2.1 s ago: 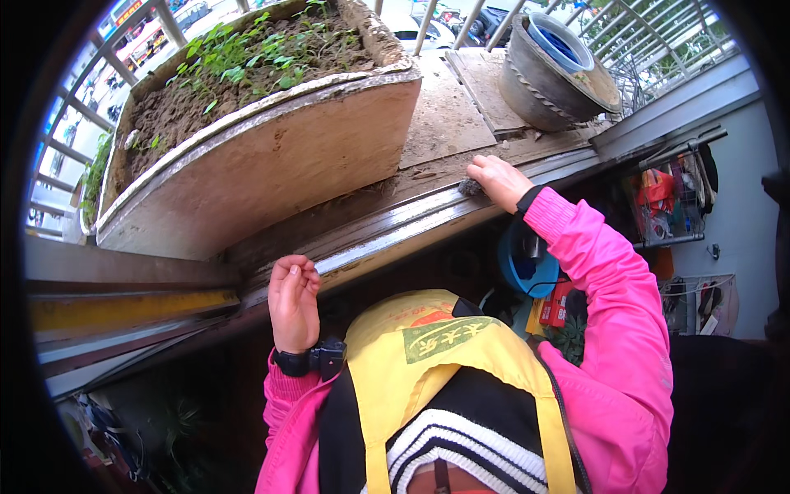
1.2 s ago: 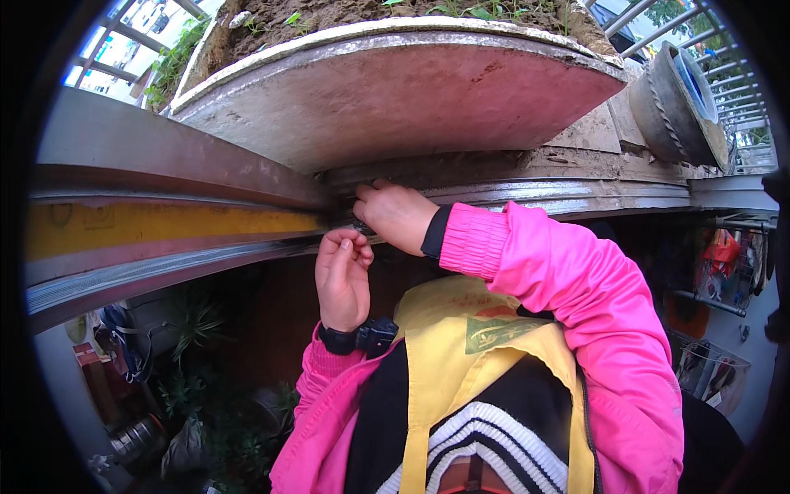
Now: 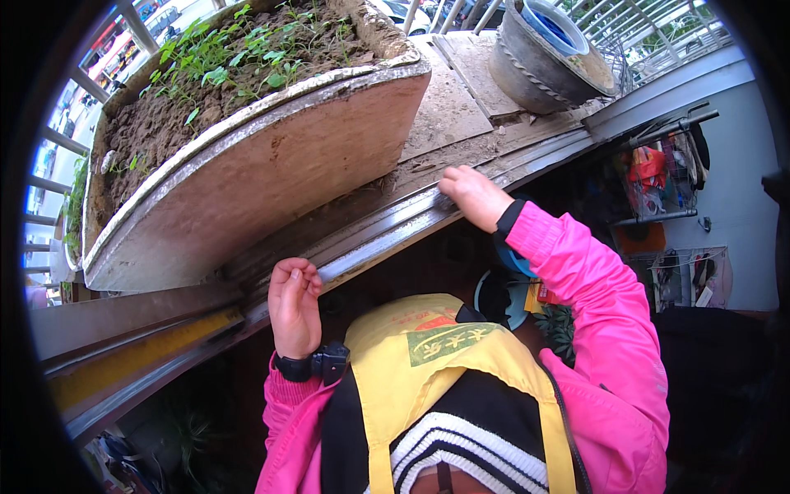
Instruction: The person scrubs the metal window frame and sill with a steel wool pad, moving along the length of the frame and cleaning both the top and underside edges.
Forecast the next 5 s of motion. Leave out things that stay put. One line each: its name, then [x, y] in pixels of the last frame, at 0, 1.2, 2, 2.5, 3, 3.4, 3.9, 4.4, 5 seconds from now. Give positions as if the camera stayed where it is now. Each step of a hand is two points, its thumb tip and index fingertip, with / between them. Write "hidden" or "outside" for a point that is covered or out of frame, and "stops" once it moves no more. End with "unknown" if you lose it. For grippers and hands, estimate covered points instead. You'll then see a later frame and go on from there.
grey steel wool pad: [444, 200] [568, 146] [579, 141] [545, 158] [539, 145] [553, 150] [543, 144] [503, 158] [521, 168]
left hand: [295, 271]/[301, 264] [394, 203]/[399, 199] [443, 168]/[445, 163] [440, 166]/[443, 163] [441, 165]/[444, 162] [439, 169]/[442, 164] [429, 172]/[434, 168] [429, 174]/[434, 171] [417, 187]/[423, 183]
right hand: [452, 195]/[449, 193] [571, 152]/[569, 141] [584, 145]/[576, 135] [548, 162]/[546, 154] [542, 152]/[539, 144] [557, 155]/[551, 145] [547, 149]/[543, 140] [510, 163]/[510, 155] [528, 170]/[526, 165]

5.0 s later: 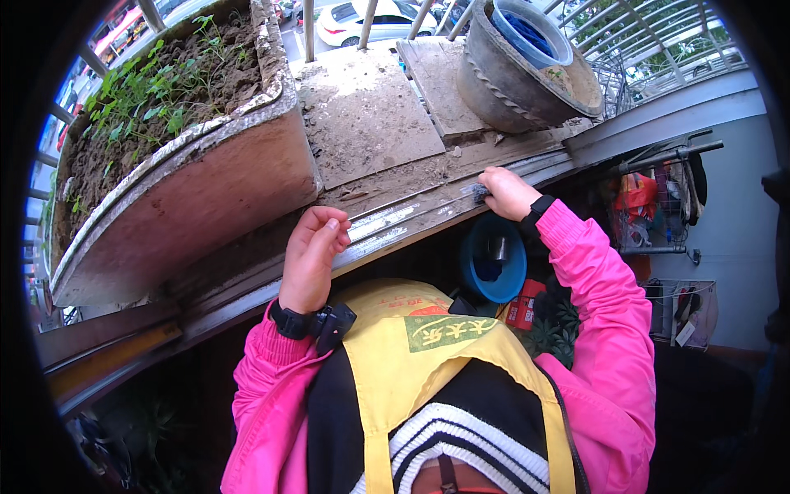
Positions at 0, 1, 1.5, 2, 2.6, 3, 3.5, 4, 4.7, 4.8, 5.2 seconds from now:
grey steel wool pad: [480, 193] [410, 173] [359, 192] [354, 209] [347, 213] [357, 207] [389, 190] [378, 175] [372, 183] [371, 184] [362, 198]
left hand: [334, 221]/[343, 216] [406, 185]/[394, 155] [358, 192]/[348, 160] [354, 212]/[347, 175] [346, 217]/[344, 179] [356, 211]/[353, 172] [387, 194]/[383, 157] [378, 181]/[367, 145] unknown
right hand: [489, 196]/[487, 189] [410, 187]/[418, 160] [456, 190]/[462, 185] [418, 203]/[449, 195] [432, 192]/[442, 193] [433, 192]/[443, 190] [493, 156]/[498, 161] [569, 85]/[574, 90] [571, 96]/[578, 95] [572, 93]/[577, 94] [565, 87]/[571, 103]

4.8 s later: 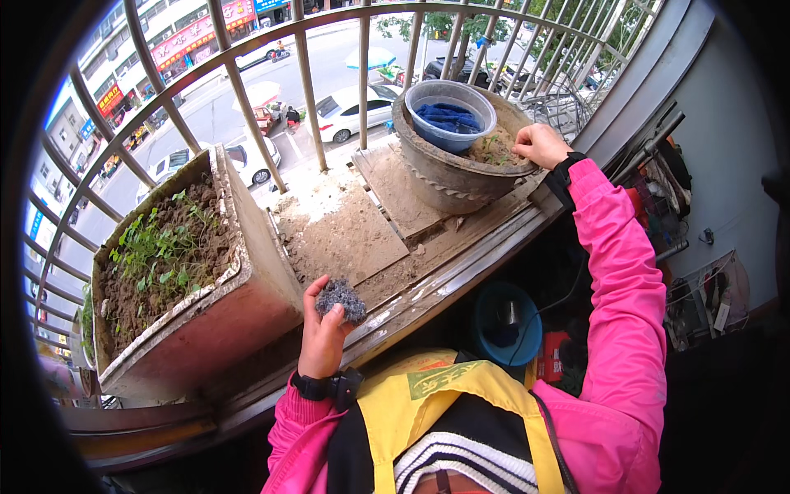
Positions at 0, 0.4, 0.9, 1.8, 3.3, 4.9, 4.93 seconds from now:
grey steel wool pad: [341, 303] [336, 316] [332, 329] [319, 340] [352, 314] [341, 319] [339, 321]
left hand: [338, 307]/[329, 277] [332, 323]/[324, 291] [328, 334]/[322, 303] [314, 343]/[311, 311] [351, 318]/[346, 288] [337, 325]/[329, 294] [337, 326]/[329, 296]
right hand: [515, 150]/[521, 148] [503, 149]/[518, 159] [445, 271]/[447, 265] [405, 303]/[416, 299] [464, 245]/[465, 239] [515, 151]/[514, 146] [518, 149]/[514, 145]

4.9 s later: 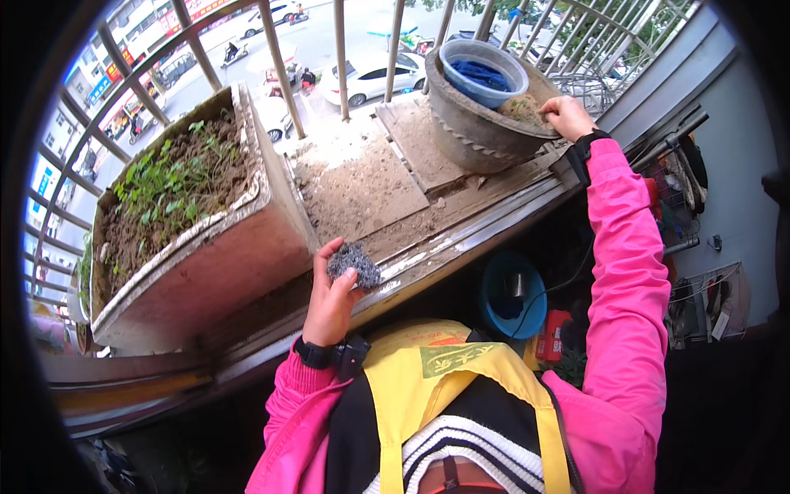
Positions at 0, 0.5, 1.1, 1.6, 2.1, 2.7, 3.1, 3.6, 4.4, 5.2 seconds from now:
grey steel wool pad: [353, 267] [355, 272] [348, 283] [346, 285] [342, 286] [341, 286] [361, 274] [381, 251] [367, 253] [353, 270]
left hand: [351, 270]/[344, 240] [354, 275]/[346, 246] [347, 287]/[343, 258] [343, 288]/[341, 258] [340, 290]/[338, 260] [338, 290]/[336, 259] [359, 277]/[356, 246] [379, 254]/[374, 223] [365, 258]/[354, 228] [350, 273]/[345, 244]
right hand: [545, 118]/[541, 113] [505, 149]/[504, 140] [474, 245]/[472, 246] [444, 261]/[442, 261] [413, 278]/[440, 260] [444, 255]/[445, 251] [461, 231]/[463, 229] [541, 128]/[541, 128] [546, 119]/[555, 117] [509, 178]/[511, 171]

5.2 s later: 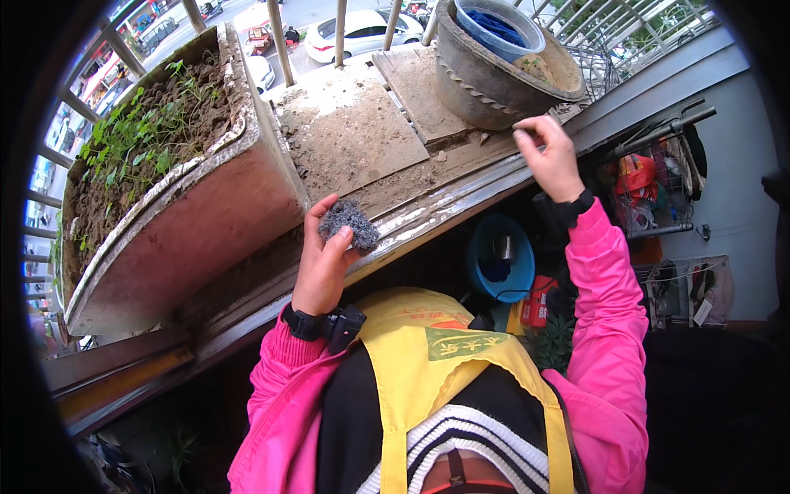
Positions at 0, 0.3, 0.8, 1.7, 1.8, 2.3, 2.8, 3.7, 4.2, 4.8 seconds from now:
grey steel wool pad: [348, 226] [341, 238] [334, 240] [345, 229] [343, 230] [331, 233] [331, 236] [337, 239] [343, 239] [346, 233]
left hand: [345, 229]/[339, 197] [341, 241]/[335, 208] [334, 243]/[329, 210] [344, 230]/[337, 199] [342, 232]/[334, 200] [329, 237]/[325, 205] [329, 237]/[323, 206] [334, 242]/[332, 209] [340, 242]/[338, 209] [345, 237]/[341, 203]
right hand: [519, 136]/[521, 129] [463, 190]/[461, 183] [460, 190]/[452, 190] [448, 201]/[444, 197] [440, 205]/[436, 202] [423, 226]/[433, 207] [398, 235]/[412, 202] [435, 214]/[456, 201] [443, 211]/[448, 209] [465, 194]/[467, 188]

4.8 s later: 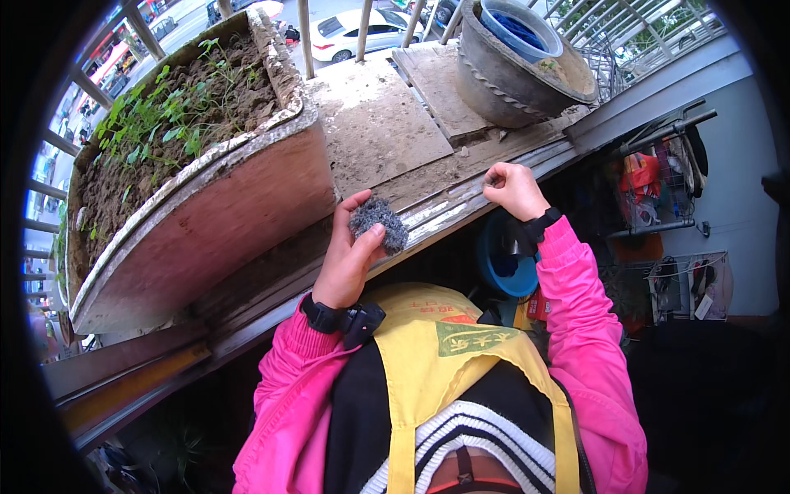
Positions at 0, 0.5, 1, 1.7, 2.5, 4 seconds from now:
grey steel wool pad: [379, 224] [410, 194] [399, 194] [391, 220] hidden [397, 214]
left hand: [380, 226]/[373, 194] [410, 195]/[403, 164] [401, 194]/[389, 165] [392, 223]/[384, 192] unknown
right hand: [486, 189]/[487, 183] [573, 86]/[573, 83] [568, 86]/[574, 85] [491, 197]/[488, 194] [432, 230]/[466, 204] [477, 197]/[478, 191]

